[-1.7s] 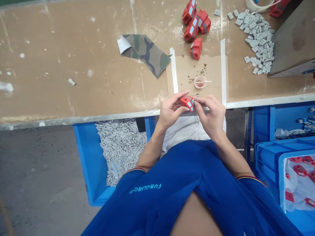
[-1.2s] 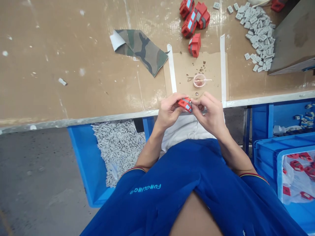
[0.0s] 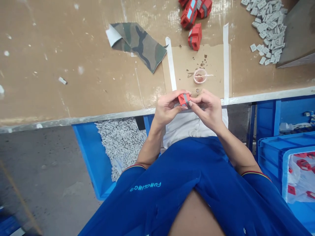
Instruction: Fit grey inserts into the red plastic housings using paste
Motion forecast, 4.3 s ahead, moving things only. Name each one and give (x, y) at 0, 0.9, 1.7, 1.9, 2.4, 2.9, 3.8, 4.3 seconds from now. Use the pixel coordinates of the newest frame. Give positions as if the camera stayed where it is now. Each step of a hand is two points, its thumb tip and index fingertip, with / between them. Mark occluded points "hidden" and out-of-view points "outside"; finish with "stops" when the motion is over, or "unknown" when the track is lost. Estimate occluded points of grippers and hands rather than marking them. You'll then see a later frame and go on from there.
red plastic housing: (184, 99) (184, 99) (182, 98) (180, 99) (184, 102) (195, 110) (200, 116) (198, 115)
left hand: (189, 111)/(190, 95) (188, 110)/(189, 94) (186, 110)/(187, 94) (187, 110)/(187, 94) (182, 108)/(180, 95) (192, 117)/(192, 112) (195, 125)/(195, 115) (202, 128)/(205, 105)
right hand: (188, 102)/(190, 107) (187, 102)/(187, 105) (186, 101)/(186, 106) (185, 102)/(185, 105) (184, 113)/(188, 94) (193, 120)/(192, 99) (192, 130)/(192, 108) (203, 121)/(202, 114)

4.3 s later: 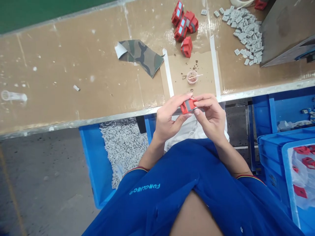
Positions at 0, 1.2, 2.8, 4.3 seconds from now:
red plastic housing: (188, 106) (188, 123) outside hidden
red plastic housing: (187, 47) (187, 47) (161, 54) (180, 92)
left hand: (193, 118)/(194, 97) (195, 133)/(195, 109) (167, 59)/(156, 54) (183, 97)/(183, 88)
right hand: (194, 112)/(193, 106) (194, 125)/(195, 123) outside (202, 72)/(204, 77)

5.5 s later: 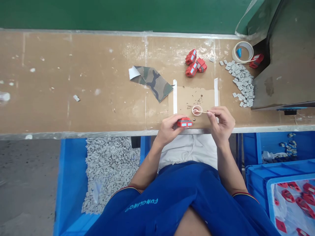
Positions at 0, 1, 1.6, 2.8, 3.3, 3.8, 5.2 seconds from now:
small grey insert: hidden hidden (223, 112) (187, 125) (187, 125) hidden hidden
right hand: (207, 113)/(205, 114) (231, 111)/(230, 108) (225, 111)/(224, 110) (189, 125)/(187, 127) (190, 128)/(184, 131) (192, 126)/(188, 125) (187, 128)/(189, 134)

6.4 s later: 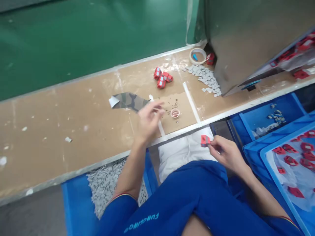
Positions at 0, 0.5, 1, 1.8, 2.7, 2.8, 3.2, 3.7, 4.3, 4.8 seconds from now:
red plastic housing: (206, 140) (284, 88) hidden hidden hidden hidden hidden hidden hidden hidden
red plastic housing: (161, 82) (155, 90) (158, 104) (164, 126) (167, 127) (166, 127) (166, 127) (165, 127) (172, 129) (173, 130)
thin paste applicator stick: (178, 114) (178, 114) (178, 114) (177, 110) (172, 122) (172, 122) (178, 113) stops
small grey insert: hidden hidden hidden hidden hidden hidden hidden hidden (185, 123) (178, 127)
left hand: (166, 111)/(166, 103) (163, 91)/(152, 89) unknown
right hand: (210, 145)/(214, 151) (287, 92)/(285, 93) (260, 100)/(259, 100) (178, 110)/(179, 111) (174, 123)/(174, 123) (175, 121)/(175, 121) (180, 114)/(178, 110) (204, 89)/(200, 92) (183, 125)/(183, 124) (179, 127)/(178, 128)

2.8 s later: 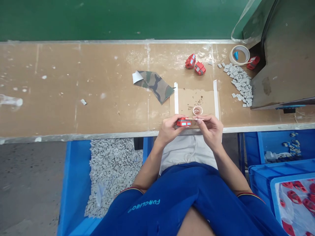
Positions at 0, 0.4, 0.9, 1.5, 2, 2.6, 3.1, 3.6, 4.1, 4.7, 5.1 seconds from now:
red plastic housing: (184, 122) (183, 122) (181, 121) (189, 126) stops
thin paste applicator stick: (194, 119) (202, 112) stops
small grey insert: hidden hidden hidden (206, 125) (199, 127) (196, 126) (196, 127) hidden hidden hidden hidden
left hand: (189, 127)/(187, 119) (188, 127)/(186, 119) (185, 126)/(184, 115) (193, 131)/(193, 120) (193, 133)/(194, 121) (194, 133)/(195, 122) (193, 133)/(195, 124) (193, 137)/(195, 121) (192, 136)/(195, 125) stops
right hand: (198, 120)/(197, 120) (204, 114)/(203, 109) (233, 95)/(227, 96) (204, 126)/(203, 125) (200, 127)/(198, 128) (198, 126)/(196, 128) (196, 129)/(194, 133) (196, 130)/(194, 131) (194, 131)/(194, 135) (196, 133)/(196, 137) (195, 134)/(193, 136)

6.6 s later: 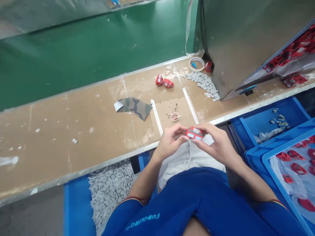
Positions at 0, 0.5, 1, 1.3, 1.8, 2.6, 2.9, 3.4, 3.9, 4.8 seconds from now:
red plastic housing: (195, 134) (281, 97) (288, 81) hidden hidden hidden hidden hidden hidden hidden
red plastic housing: (159, 81) (156, 79) (148, 93) (142, 104) (157, 129) (166, 130) (166, 131) (166, 130) (165, 130) (166, 133)
thin paste applicator stick: (177, 117) (177, 117) (177, 117) (177, 117) (178, 114) (174, 124) (171, 126) (174, 121) (177, 115) (177, 115)
left hand: (187, 132)/(186, 129) (159, 82)/(157, 80) unknown
right hand: (195, 140)/(194, 131) (274, 100)/(281, 95) (285, 86)/(290, 80) (238, 112)/(236, 107) (179, 115)/(179, 116) (178, 123)/(181, 123) (173, 126)/(175, 127) (179, 121)/(180, 122) (183, 111)/(182, 106) (172, 129)/(170, 131)

